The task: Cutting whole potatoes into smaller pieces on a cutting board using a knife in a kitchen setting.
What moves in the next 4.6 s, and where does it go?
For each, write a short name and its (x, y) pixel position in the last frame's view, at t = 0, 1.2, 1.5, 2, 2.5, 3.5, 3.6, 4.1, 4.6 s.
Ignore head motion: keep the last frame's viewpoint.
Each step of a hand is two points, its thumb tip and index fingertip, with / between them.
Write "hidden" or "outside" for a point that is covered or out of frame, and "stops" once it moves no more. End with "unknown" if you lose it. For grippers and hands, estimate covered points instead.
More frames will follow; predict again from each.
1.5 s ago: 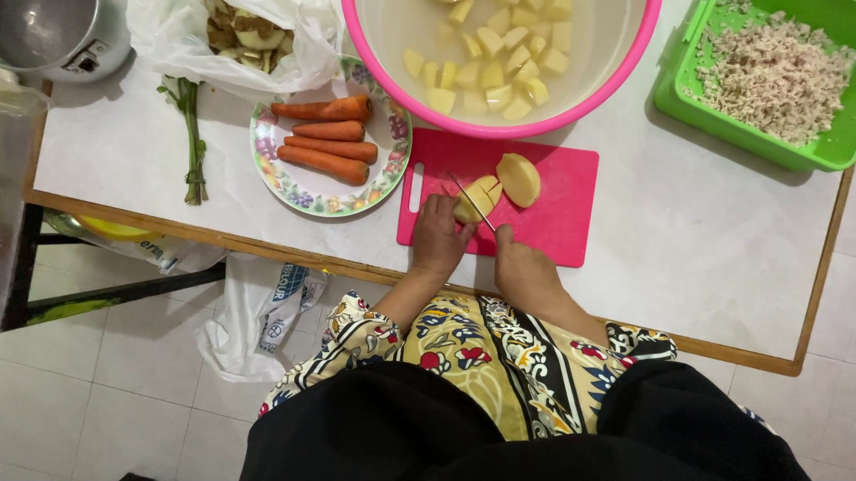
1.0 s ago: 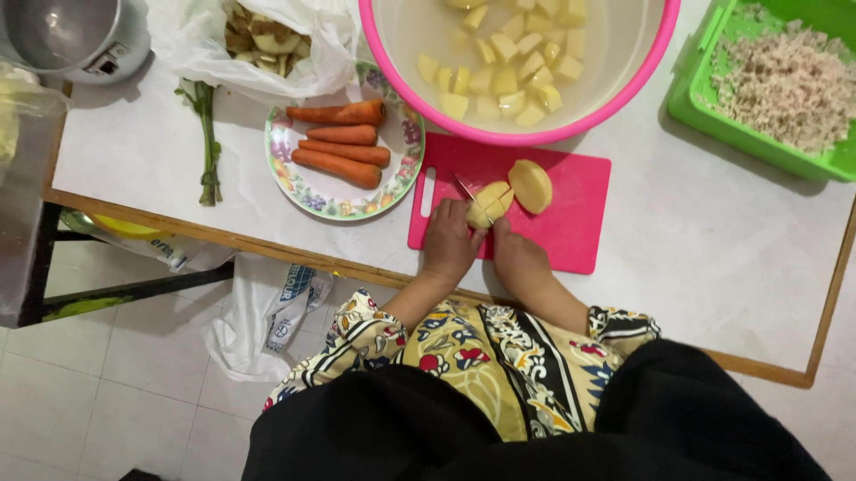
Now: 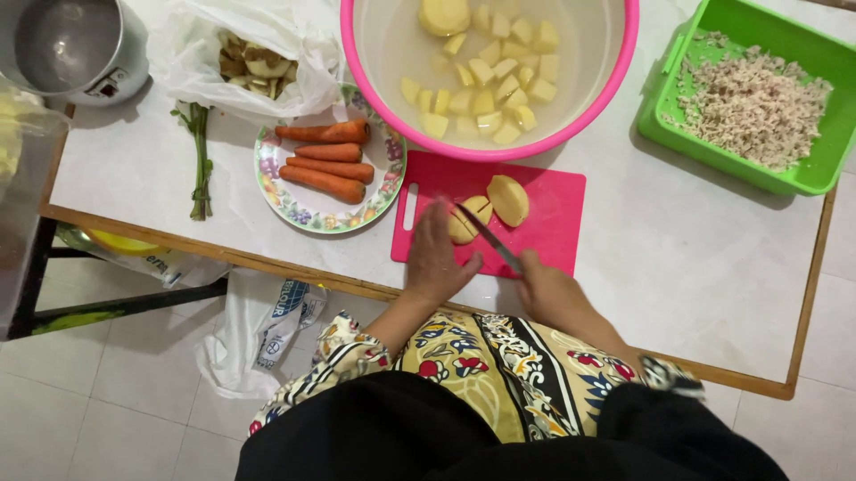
kitchen knife: (500, 249) (598, 240) (595, 250) (606, 231) (566, 240) (505, 244) (505, 242) (483, 232) (497, 237)
peeled potato half: (508, 199) (508, 199) (508, 199) (508, 199) (502, 216) (477, 230) (478, 229) (477, 228) (486, 235)
left hand: (480, 253)/(447, 198) (485, 11)/(474, 49) (510, 84)/(496, 40) (557, 154)/(568, 143) (496, 219)/(512, 198) (475, 235)/(454, 227) (475, 235)/(455, 228) (475, 234)/(454, 228) (480, 250)/(498, 221)
right hand: (518, 288)/(523, 272) (606, 277)/(605, 275) (605, 286)/(603, 281) (617, 268)/(617, 260) (582, 280)/(584, 273) (541, 274)/(536, 265) (544, 272)/(537, 261) (518, 256)/(511, 249) (515, 257)/(509, 252)

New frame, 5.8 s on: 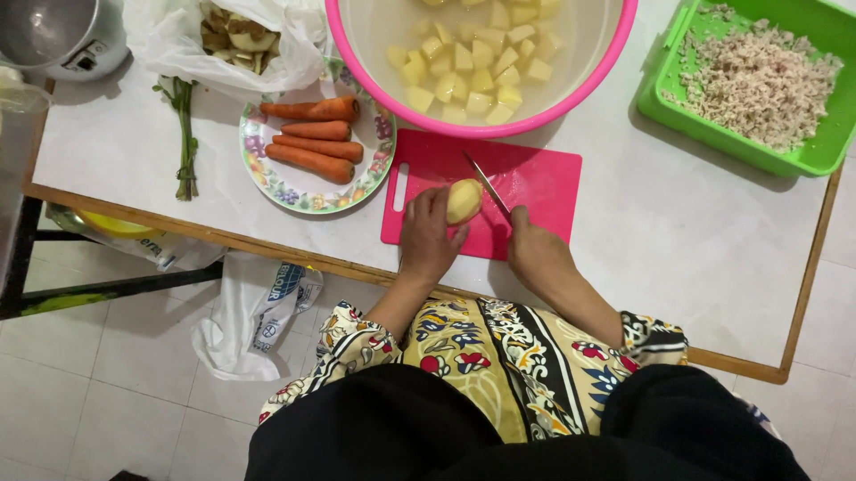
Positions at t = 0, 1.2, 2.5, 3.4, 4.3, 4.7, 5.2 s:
kitchen knife: (498, 200) (478, 209) (473, 219) (470, 215) (589, 225) (587, 209) (586, 194)
peeled potato half: (463, 202) (464, 193) (462, 199) (466, 198) (482, 182) (509, 13) hidden
left hand: (463, 228)/(447, 189) (460, 216)/(476, 193) (457, 228)/(443, 207) (460, 227)/(445, 206) (459, 145)/(497, 165) (528, 37)/outside (527, 35)/(519, 11)
right hand: (522, 239)/(516, 227) (503, 239)/(496, 229) (502, 260)/(496, 248) (492, 252)/(490, 236) (598, 267)/(601, 262) (595, 245)/(598, 244) (595, 227)/(595, 226)

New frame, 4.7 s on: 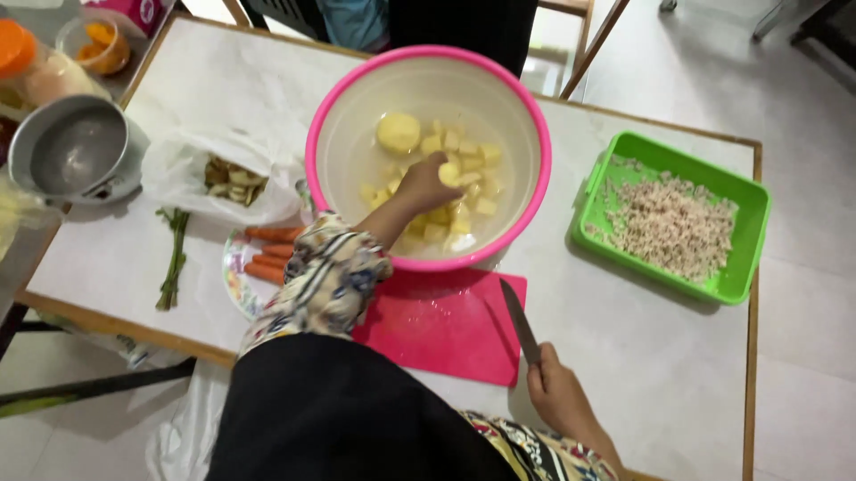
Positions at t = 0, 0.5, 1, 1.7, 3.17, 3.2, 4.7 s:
whole peeled potato: (399, 132) (399, 132) (399, 132) (399, 132) (399, 132) (399, 132) (428, 171)
left hand: (464, 191)/(446, 160) (470, 184)/(464, 164) (443, 198)/(455, 184) (482, 237)/(499, 198) (418, 195)/(429, 167) (421, 197)/(433, 166) (429, 195)/(418, 154)
right hand: (533, 368)/(535, 367) (533, 350)/(534, 349) (532, 352)/(538, 350) (532, 359)/(537, 357) (533, 350)/(541, 350) (531, 350)/(539, 350) (531, 357)/(540, 357)

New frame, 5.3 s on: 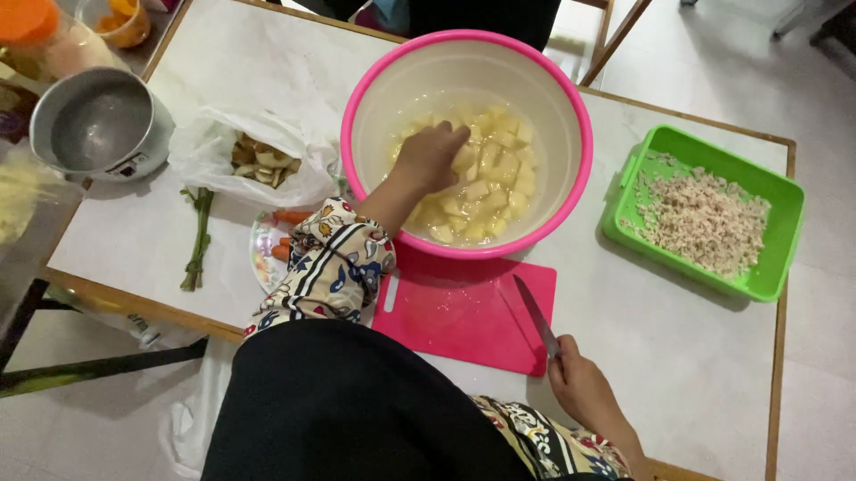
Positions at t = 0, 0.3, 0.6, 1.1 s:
kitchen knife: (542, 326) (540, 333) (529, 338) (488, 318)
whole peeled potato: (455, 154) (457, 164) (478, 312) (456, 329)
left hand: (449, 176)/(461, 140) (485, 164)/(444, 136) (490, 295)/(465, 263) (464, 319)/(441, 300)
right hand: (553, 363)/(559, 363) (548, 370)/(550, 367) (530, 377)/(530, 368) (497, 364)/(500, 348)

